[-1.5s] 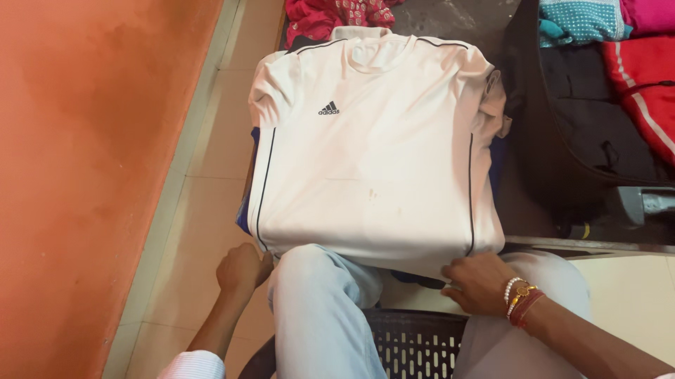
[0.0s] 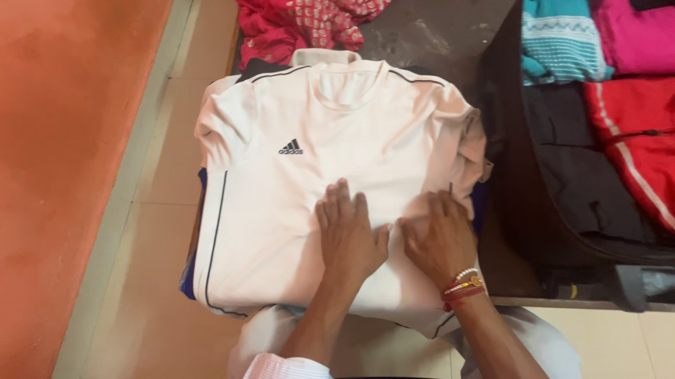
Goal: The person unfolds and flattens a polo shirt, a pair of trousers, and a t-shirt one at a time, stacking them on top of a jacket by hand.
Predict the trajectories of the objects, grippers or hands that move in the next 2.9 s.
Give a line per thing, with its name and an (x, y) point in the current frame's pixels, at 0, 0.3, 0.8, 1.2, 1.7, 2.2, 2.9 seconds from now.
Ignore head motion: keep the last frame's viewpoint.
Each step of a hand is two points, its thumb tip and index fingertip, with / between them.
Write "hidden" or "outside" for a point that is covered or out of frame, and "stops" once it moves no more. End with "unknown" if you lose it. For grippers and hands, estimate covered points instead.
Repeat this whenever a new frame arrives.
red garment with white stripe: (636, 142) (636, 142) (636, 142) (636, 142) (670, 128) (646, 118) (592, 124)
left hand: (387, 225)/(357, 191) (388, 228)/(349, 184) (397, 220)/(369, 189) (409, 213)/(410, 227) (396, 205)/(400, 222) stops
right hand: (404, 224)/(430, 194) (401, 227)/(438, 191) (401, 229)/(420, 195) (409, 233)/(409, 201) (594, 140)/(634, 117) (605, 147)/(645, 141) (549, 163)/(563, 128)

